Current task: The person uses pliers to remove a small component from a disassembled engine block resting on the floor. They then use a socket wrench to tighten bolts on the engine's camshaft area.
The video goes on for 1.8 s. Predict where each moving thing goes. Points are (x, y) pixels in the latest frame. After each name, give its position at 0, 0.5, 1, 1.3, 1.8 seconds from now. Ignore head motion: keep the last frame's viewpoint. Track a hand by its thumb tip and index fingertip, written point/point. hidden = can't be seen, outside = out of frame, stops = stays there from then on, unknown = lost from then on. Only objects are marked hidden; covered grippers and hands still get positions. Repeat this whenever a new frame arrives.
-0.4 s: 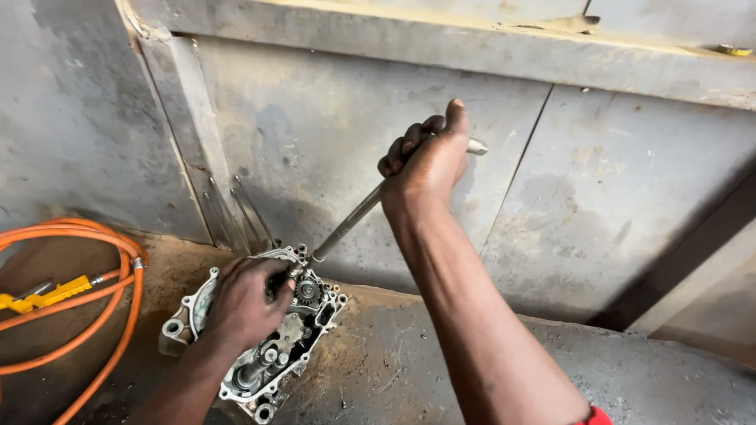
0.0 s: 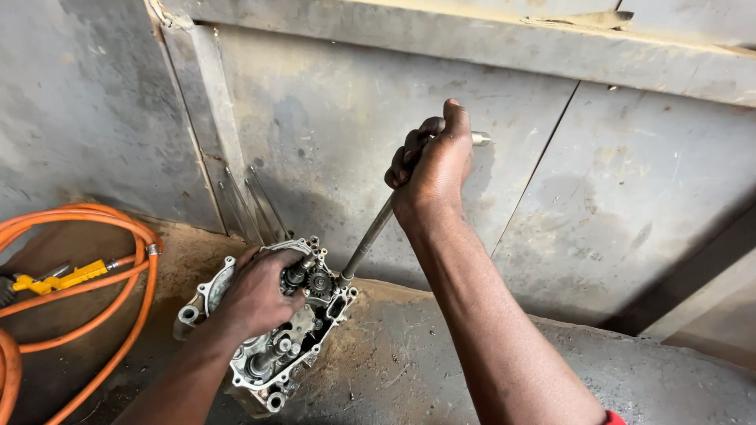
L-shaped metal socket wrench: (389, 209) (386, 205) (365, 229) (390, 206) (383, 201)
right hand: (453, 104)/(429, 130) (425, 118)/(418, 130) (388, 107)/(378, 124) (425, 104)/(412, 130) (463, 116)/(410, 130)

